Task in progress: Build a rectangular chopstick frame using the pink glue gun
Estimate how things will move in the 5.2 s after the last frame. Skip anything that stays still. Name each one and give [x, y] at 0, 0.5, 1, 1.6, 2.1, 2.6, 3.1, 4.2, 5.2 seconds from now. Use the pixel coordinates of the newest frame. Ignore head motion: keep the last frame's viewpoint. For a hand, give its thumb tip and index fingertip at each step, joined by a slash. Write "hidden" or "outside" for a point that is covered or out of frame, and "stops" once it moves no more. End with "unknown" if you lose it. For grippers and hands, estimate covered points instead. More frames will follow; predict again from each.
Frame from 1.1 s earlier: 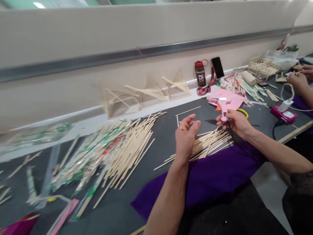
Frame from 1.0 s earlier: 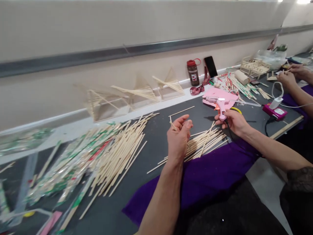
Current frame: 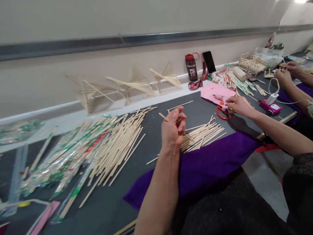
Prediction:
pink glue gun: [223, 101] [222, 100] [222, 100] [222, 100] [223, 100] [221, 99] [218, 84] [209, 95] [208, 96]
wooden chopstick: [175, 127] [172, 126] [165, 105] [174, 113] [181, 114] [182, 114] [188, 116] [184, 114] [184, 114]
left hand: [179, 107]/[182, 109] [161, 104]/[177, 107] [176, 107]/[175, 108] [176, 108]/[177, 113] [184, 113]/[184, 116] [185, 113]/[185, 116] [191, 120]/[192, 115] [188, 115]/[187, 111] [186, 115]/[187, 112]
right hand: [227, 106]/[225, 107] [186, 136]/[187, 137] [179, 114]/[181, 117] [234, 95]/[235, 99] [223, 102]/[227, 108] [222, 103]/[226, 106] [218, 95]/[221, 93] [212, 102]/[217, 104] [209, 106]/[216, 110]

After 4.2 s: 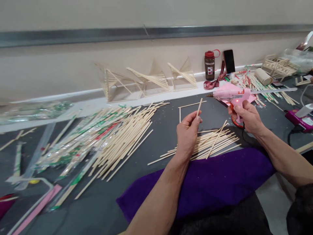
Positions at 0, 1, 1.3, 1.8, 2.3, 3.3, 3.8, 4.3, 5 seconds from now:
pink glue gun: [234, 97] [231, 98] [231, 98] [231, 98] [230, 99] [233, 101] [233, 103] stops
right hand: [233, 107]/[237, 109] [228, 111]/[234, 116] [229, 112]/[235, 116] [229, 111]/[235, 116] [229, 112]/[235, 117] [227, 117]/[227, 118] [227, 114]/[232, 120] stops

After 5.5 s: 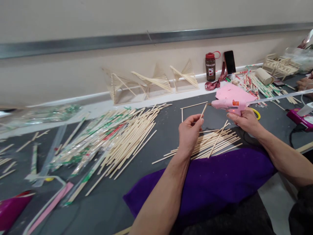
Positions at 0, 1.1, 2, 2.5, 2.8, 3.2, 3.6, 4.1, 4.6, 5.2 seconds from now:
right hand: [227, 115]/[233, 121] [226, 116]/[235, 122] [228, 112]/[237, 121] stops

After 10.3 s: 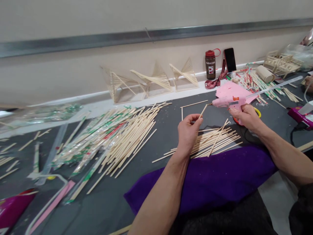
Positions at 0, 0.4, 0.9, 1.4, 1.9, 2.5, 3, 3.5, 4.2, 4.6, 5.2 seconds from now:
pink glue gun: [232, 100] [232, 100] [232, 100] [232, 99] [233, 99] [232, 100] [233, 100] [232, 100] [242, 96] [244, 98] [242, 96]
right hand: [229, 111]/[238, 117] [229, 110]/[238, 117] [229, 111]/[238, 118] [227, 110]/[238, 118] [229, 110]/[238, 118] [229, 110]/[238, 119] [228, 109]/[237, 118] [228, 109]/[236, 119] [240, 101]/[242, 104] [244, 97]/[242, 99] [241, 106]/[241, 100]

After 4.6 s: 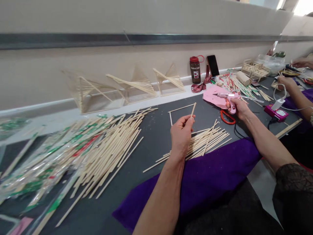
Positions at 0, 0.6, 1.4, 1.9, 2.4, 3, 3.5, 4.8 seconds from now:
wooden chopstick: [191, 117] [192, 117] [182, 115] [191, 117] [190, 113] [192, 109] [202, 107] [201, 112]
left hand: [194, 117]/[195, 116] [195, 118]/[195, 116] [186, 115]/[187, 114] [196, 116]/[194, 116] [196, 106]/[195, 108] [197, 102]/[196, 108] [186, 108]/[188, 109] [187, 104]/[190, 105]
right hand: [228, 99]/[227, 101] [227, 107]/[226, 101] [227, 109]/[226, 99] [226, 109]/[225, 101] [230, 103]/[233, 99] [192, 101]/[193, 103] [198, 103]/[198, 102] [196, 105]/[197, 107]

